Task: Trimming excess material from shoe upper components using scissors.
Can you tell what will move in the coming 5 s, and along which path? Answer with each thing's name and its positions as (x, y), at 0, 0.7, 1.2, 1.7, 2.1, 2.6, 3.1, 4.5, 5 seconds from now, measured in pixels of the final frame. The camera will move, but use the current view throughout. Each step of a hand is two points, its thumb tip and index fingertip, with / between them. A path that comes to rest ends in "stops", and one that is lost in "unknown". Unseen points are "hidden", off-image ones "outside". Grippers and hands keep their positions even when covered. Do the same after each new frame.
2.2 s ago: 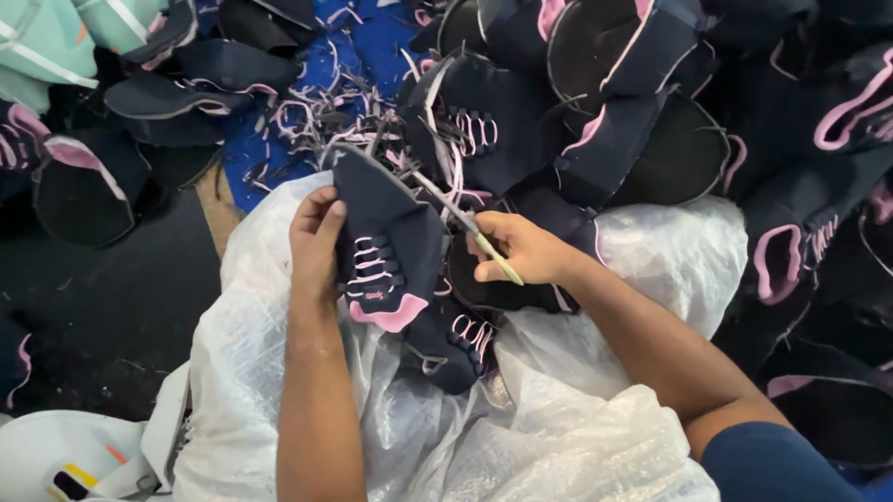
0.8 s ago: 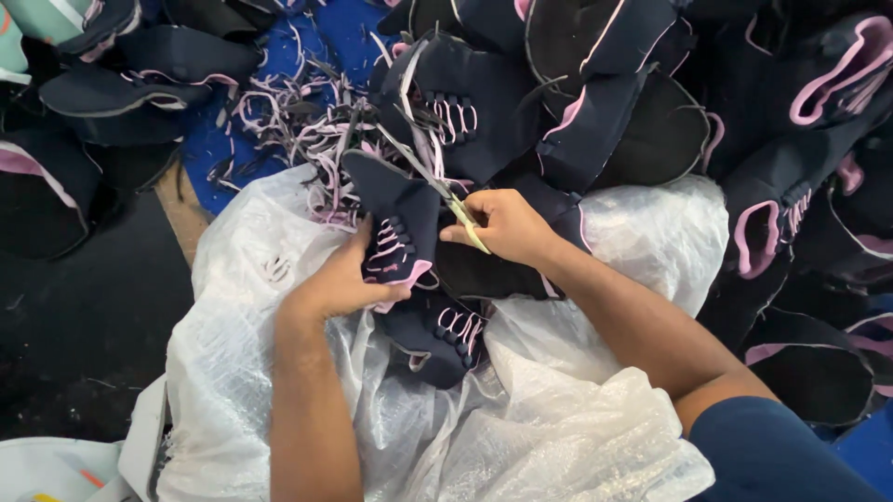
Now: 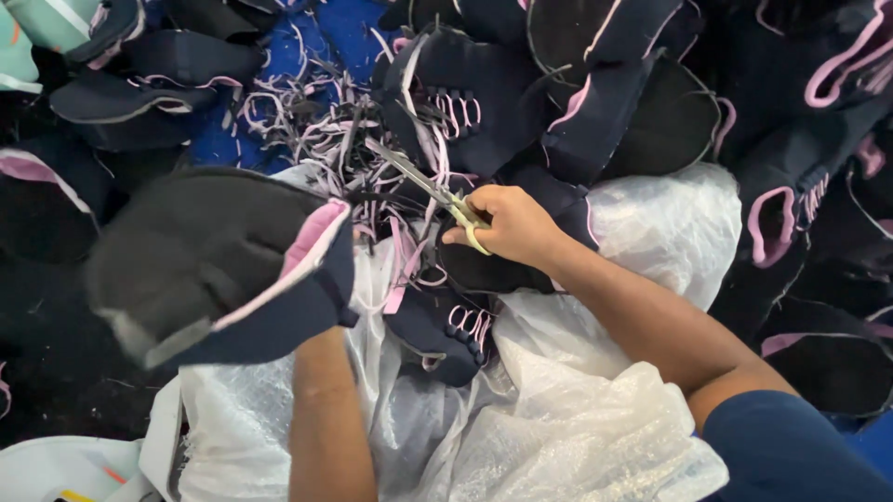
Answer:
scissors with pale yellow handles: (444, 198) (446, 199) (452, 200) (444, 209) (444, 211) (446, 208) (448, 206) (504, 146) (475, 165)
navy shoe upper with pink lining: (223, 268) (333, 227) (319, 215) (321, 227) (317, 227) (331, 236) (313, 237) (493, 75) (493, 75)
navy shoe upper with pink lining: (467, 102) (467, 102) (467, 102) (467, 102) (467, 102) (467, 102) (467, 102) (443, 213) (409, 192)
left hand: (312, 241)/(310, 224) (352, 250)/(347, 232) (385, 227)/(377, 209) (379, 226)/(373, 210) (375, 227)/(353, 198) (380, 237)/(374, 213) (400, 244)/(394, 216) (421, 229)/(403, 185) (388, 216)/(386, 202)
right hand: (448, 242)/(470, 225) (450, 250)/(477, 221) (452, 253)/(483, 224) (452, 259)/(480, 232) (454, 252)/(479, 235) (453, 263)/(483, 234) (453, 257)/(483, 232) (477, 198)/(497, 195) (470, 205)/(488, 197)

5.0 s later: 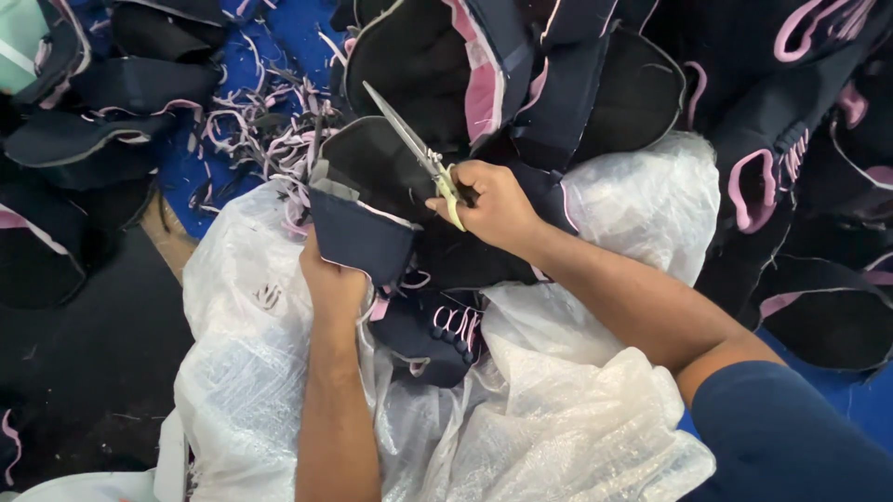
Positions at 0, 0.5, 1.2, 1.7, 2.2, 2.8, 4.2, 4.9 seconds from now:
scissors with pale yellow handles: (431, 163) (397, 208) (392, 203) (392, 206) (395, 209) (392, 207) stops
navy shoe upper with pink lining: (368, 202) (351, 198) stops
right hand: (433, 205)/(451, 194) (432, 235)/(435, 220) stops

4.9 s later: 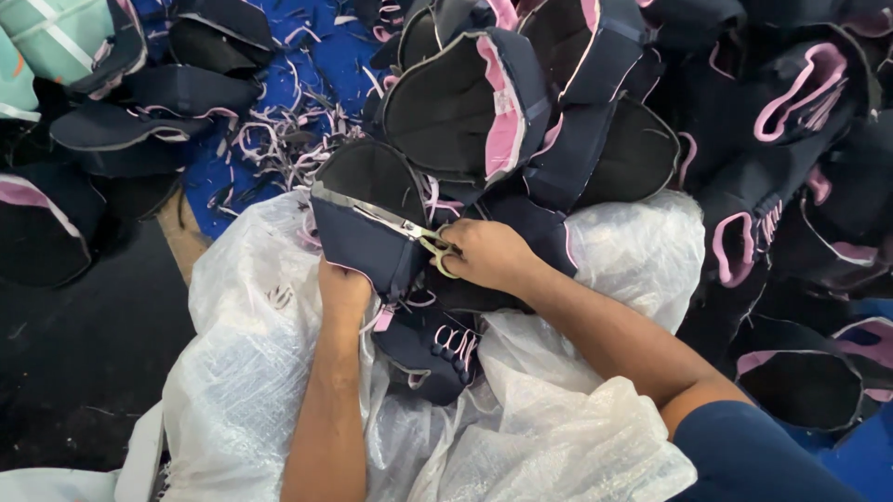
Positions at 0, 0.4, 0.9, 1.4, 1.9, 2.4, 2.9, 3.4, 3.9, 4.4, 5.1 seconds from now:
scissors with pale yellow handles: (410, 229) (410, 234) (413, 232) (414, 229) (431, 225) (411, 228) (408, 229) (400, 227) stops
navy shoe upper with pink lining: (368, 219) (367, 223) (369, 219) (367, 218) (370, 223) (371, 219) (367, 220) (361, 219) (363, 240) stops
right hand: (441, 263)/(446, 249) (439, 266)/(444, 251) (444, 263)/(444, 248) (445, 261)/(449, 249) (435, 260)/(457, 248) (445, 265)/(447, 249) (441, 267)/(441, 246) (428, 264)/(434, 248) stops

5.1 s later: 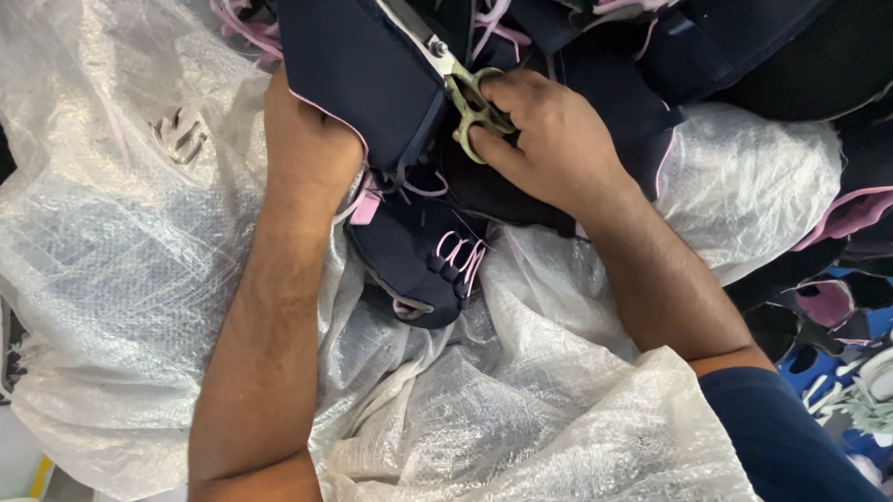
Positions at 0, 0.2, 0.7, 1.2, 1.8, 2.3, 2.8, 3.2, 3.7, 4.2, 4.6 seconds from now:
scissors with pale yellow handles: (440, 52) (442, 57) (468, 46) (507, 51) (534, 41) (528, 38) (504, 48) (510, 84) (522, 96) (528, 122) (503, 102)
navy shoe upper with pink lining: (367, 72) (367, 77) (328, 11) outside outside (213, 0) (240, 27) (272, 94) (264, 123) (199, 135) (224, 132)
left hand: (358, 73)/(351, 50) (354, 71)/(351, 51) (318, 46)/outside (257, 107)/(215, 91) (238, 79)/(197, 12) (169, 66)/(141, 10) (185, 99)/(176, 62) (188, 108)/(182, 62) (187, 164)/(176, 123) (152, 119)/(159, 92) (185, 120)/(186, 64)
right hand: (477, 136)/(487, 96) (480, 140)/(488, 101) (501, 128)/(512, 102) (491, 154)/(536, 97) (513, 147)/(549, 98) (521, 128)/(543, 103) (503, 121)/(533, 112) (512, 158)/(546, 124) (519, 168)/(557, 129) (522, 198)/(560, 144) (506, 161)/(538, 147)

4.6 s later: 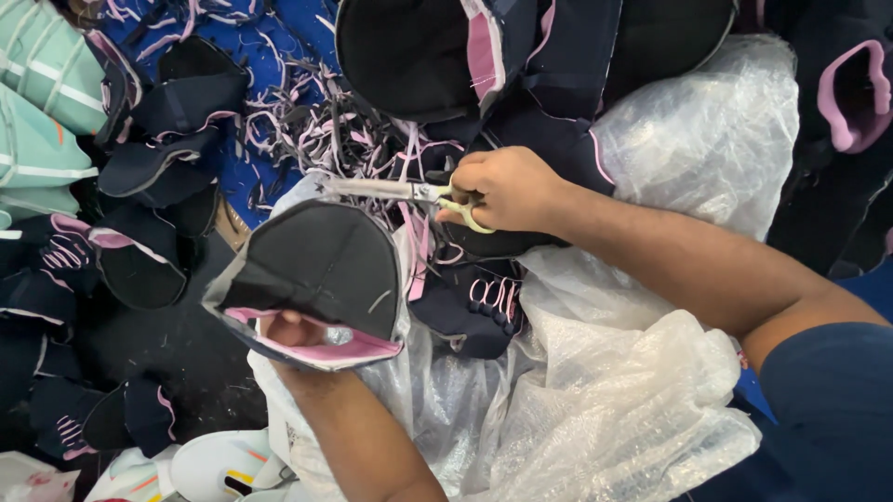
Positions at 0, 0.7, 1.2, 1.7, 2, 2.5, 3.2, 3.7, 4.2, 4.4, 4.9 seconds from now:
scissors with pale yellow handles: (421, 192) (421, 209) (418, 209) (421, 219) (422, 226) (423, 217) (420, 197) (421, 191) (424, 210) (419, 207) (424, 213)
navy shoe upper with pink lining: (313, 284) (320, 301) (328, 305) (302, 299) (331, 316) (357, 311) (352, 278) (370, 267) (364, 304) stops
left hand: (290, 288)/(287, 261) (291, 304)/(279, 245) (301, 305)/(283, 267) (287, 311)/(274, 253) (308, 317)/(276, 270) (329, 306)/(302, 241) (313, 253)/(298, 219) (306, 228)/(307, 231) (296, 247)/(303, 243) (295, 242)/(307, 243) (327, 230)/(336, 232)
right hand: (445, 225)/(471, 201) (446, 226)/(466, 202) (453, 224)/(466, 205) (453, 253)/(471, 213) (457, 262)/(470, 219) (453, 252)/(463, 207) (449, 214)/(465, 195) (459, 214)/(469, 193) (461, 237)/(467, 202) (461, 224)/(470, 205) (462, 236)/(474, 208)

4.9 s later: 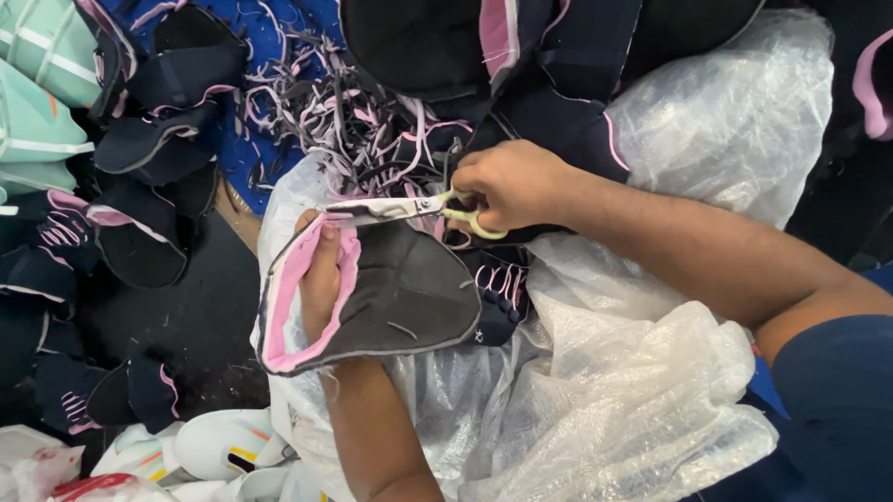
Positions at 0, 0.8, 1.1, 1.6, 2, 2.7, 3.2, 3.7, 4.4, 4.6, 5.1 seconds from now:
scissors with pale yellow handles: (424, 205) (424, 212) (423, 211) (424, 202) (425, 206) (420, 207) (424, 198) (425, 200) (422, 194) (425, 191) (445, 203)
navy shoe upper with pink lining: (366, 293) (367, 297) (373, 300) (342, 272) (372, 285) (349, 284) (360, 274) (353, 274) (372, 271) (385, 275) (377, 224)
left hand: (326, 225)/(336, 226) (359, 233)/(359, 218) (374, 234)/(373, 213) (353, 228)/(357, 214) (329, 233)/(329, 217) (318, 222)/(358, 220) (327, 223)/(353, 207) (328, 224)/(342, 204) (329, 226)/(313, 205) (327, 217)/(303, 198) (337, 209)/(282, 199)
right hand: (464, 228)/(476, 199) (460, 236)/(475, 206) (460, 237)/(476, 202) (455, 233)/(476, 202) (458, 232)/(469, 196) (451, 241)/(468, 202) (452, 229)/(468, 187) (448, 230)/(468, 197) (453, 224)/(470, 197) (453, 225)/(475, 197) (472, 213)/(473, 200)

